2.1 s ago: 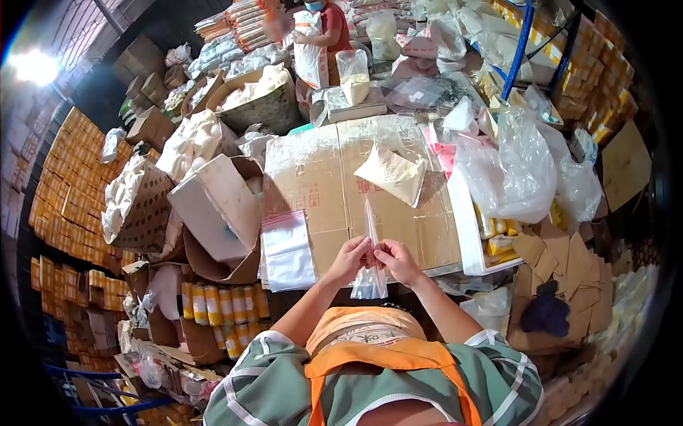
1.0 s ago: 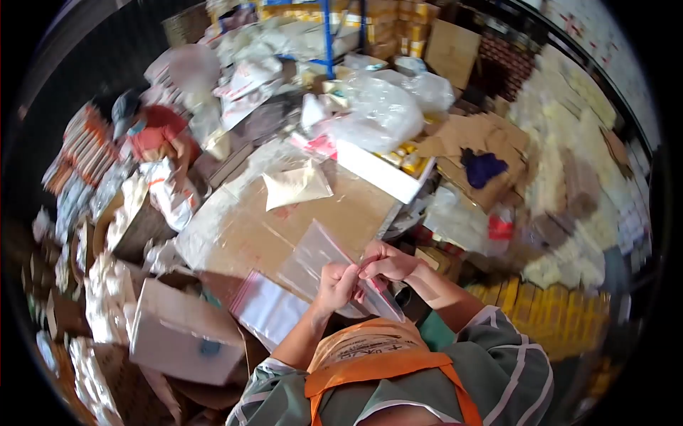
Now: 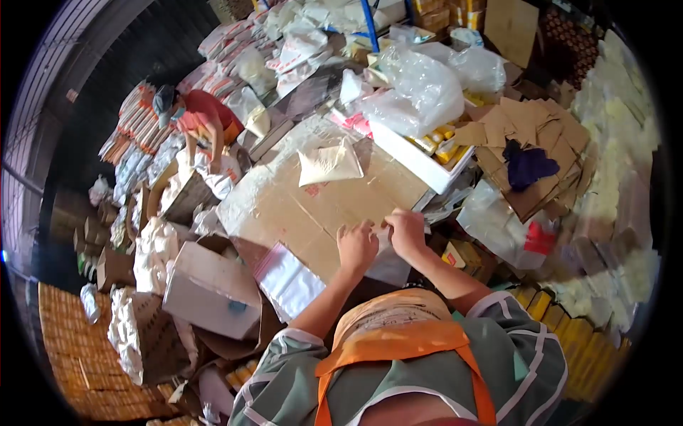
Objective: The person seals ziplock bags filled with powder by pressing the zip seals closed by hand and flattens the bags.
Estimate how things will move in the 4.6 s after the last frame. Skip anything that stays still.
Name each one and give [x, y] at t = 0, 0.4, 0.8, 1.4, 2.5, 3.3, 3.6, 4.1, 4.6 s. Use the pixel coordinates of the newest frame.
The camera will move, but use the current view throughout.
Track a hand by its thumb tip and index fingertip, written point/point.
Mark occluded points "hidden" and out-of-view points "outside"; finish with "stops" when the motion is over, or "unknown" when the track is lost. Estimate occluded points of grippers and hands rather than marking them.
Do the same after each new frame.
clear ziplock bag with red seal: [386, 256] [383, 244] [356, 260] [322, 276] [278, 182] [312, 248] [288, 266] [243, 218] [297, 228]
plastic bag of cream powder: [329, 164] [329, 164] [329, 164] [329, 164] [329, 164] [324, 167] [330, 170] [340, 216] [343, 224]
left hand: [370, 233]/[367, 221] [370, 244]/[370, 241] [330, 277]/[327, 274] [315, 272]/[318, 274] [292, 225]/[278, 210] [301, 265]/[312, 267] [279, 285]/[288, 283] [252, 224]/[243, 230] [320, 250]/[306, 241]
right hand: [393, 229]/[387, 228] [395, 239]/[394, 231] [388, 244]/[393, 240] [326, 270]/[327, 268] [311, 199]/[313, 198] [308, 167]/[311, 148] [303, 190]/[299, 179] [353, 233]/[351, 233] [346, 207]/[346, 199]

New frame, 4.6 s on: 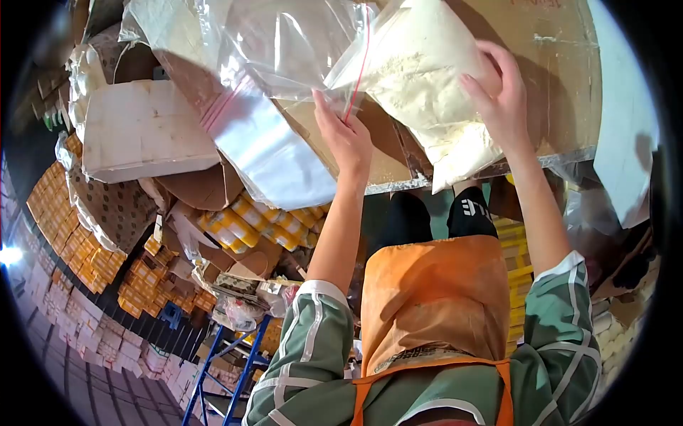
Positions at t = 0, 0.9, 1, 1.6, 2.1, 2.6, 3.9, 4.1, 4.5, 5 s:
clear ziplock bag with red seal: [293, 45] [330, 31] [330, 31] [368, 2] [393, 6] [360, 31] [400, 21] outside [392, 74] [426, 359]
plastic bag of cream powder: [427, 80] [435, 94] [445, 101] [446, 118] [456, 122] [428, 101] [433, 60] [448, 69] [417, 58] [450, 167]
left hand: [344, 116]/[313, 90] [404, 98]/[355, 38] [412, 64]/[392, 12] [443, 9]/[436, 7] [440, 57]/[453, 40] [356, 98]/[335, 80] [394, 57]/[405, 55] [400, 51]/[404, 47] [396, 72]/[374, 52] [325, 241]/[316, 200]
right hand: [469, 72]/[479, 47] [464, 48]/[458, 38] [466, 48]/[465, 35] [451, 59]/[442, 38] [451, 39]/[467, 32] [459, 38]/[452, 21] [458, 37]/[457, 42] [464, 11]/[441, 16] [446, 51]/[430, 23] [550, 130]/[541, 148]

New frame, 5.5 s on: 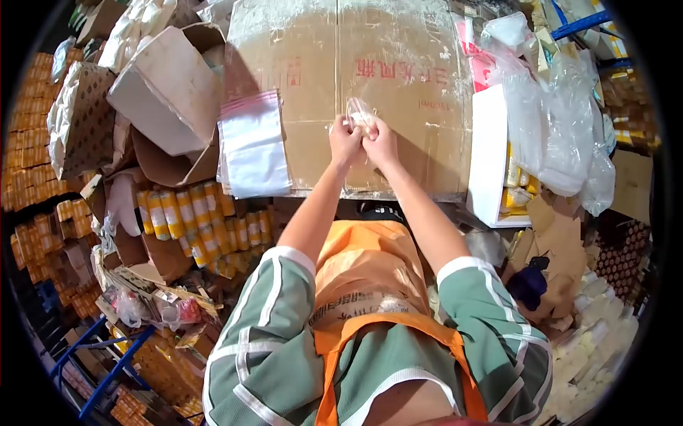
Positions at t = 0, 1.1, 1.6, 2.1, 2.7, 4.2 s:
clear ziplock bag with red seal: [361, 119] [366, 146] [365, 148] [365, 152] [363, 160] [370, 166]
plastic bag of cream powder: [361, 126] [366, 145] [366, 147] [368, 150] [367, 157] [371, 164]
left hand: [357, 126]/[349, 116] [324, 149]/[322, 148] [325, 153]/[319, 156] [331, 151]/[324, 150] [329, 162]/[321, 167] [321, 177]/[315, 175]
right hand: [366, 134]/[371, 129] [405, 123]/[405, 123] [401, 140]/[405, 143] [392, 158]/[395, 161] [359, 184]/[354, 192] [414, 176]/[416, 174]

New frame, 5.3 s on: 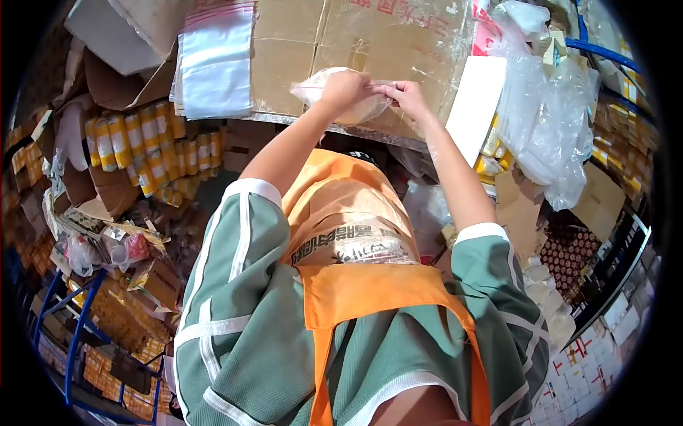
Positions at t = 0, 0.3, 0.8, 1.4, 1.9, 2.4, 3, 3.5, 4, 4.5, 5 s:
right hand: [382, 87]/[380, 93] [392, 88]/[390, 94] [390, 89]/[389, 93] [389, 86]/[385, 88] [388, 90]/[386, 95] [388, 91]/[388, 98] [381, 91]/[380, 99] [379, 91]/[377, 96] [380, 91]/[374, 95] [375, 92]/[370, 94] [366, 97]/[375, 104]

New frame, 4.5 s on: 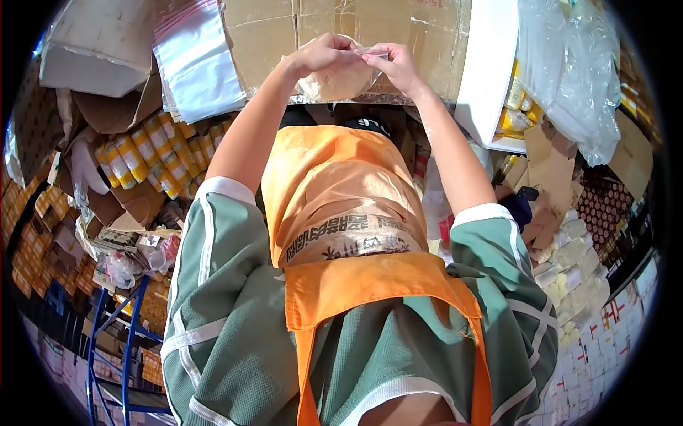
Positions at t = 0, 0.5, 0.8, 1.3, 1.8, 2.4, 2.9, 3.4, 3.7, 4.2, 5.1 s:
clear ziplock bag with red seal: [335, 72] [331, 73] [331, 70] [328, 69] [323, 70] [328, 68] [324, 68] [317, 63] [324, 65] [325, 65] [329, 59]
plastic bag of cream powder: [335, 73] [333, 74] [335, 69] [333, 67] [329, 68] [334, 69] [329, 65] [328, 64] [331, 66] [332, 66] [331, 58]
left hand: [359, 57]/[355, 60] [359, 63]/[354, 65] [332, 67]/[326, 67] [282, 67]/[275, 64] [283, 67]/[279, 68] [364, 67]/[361, 63] [261, 68]/[257, 69] [333, 61]/[331, 40] [326, 64]/[319, 57] [327, 57]/[323, 52] [213, 76]/[215, 76]
right hand: [365, 56]/[361, 60] [356, 65]/[369, 70] [369, 68]/[385, 73] [360, 60]/[371, 52] [344, 62]/[348, 60] [379, 66]/[392, 67] [372, 72]/[384, 72] [352, 64]/[354, 60] [355, 60]/[356, 58] [343, 54]/[344, 52] [381, 52]/[387, 54]

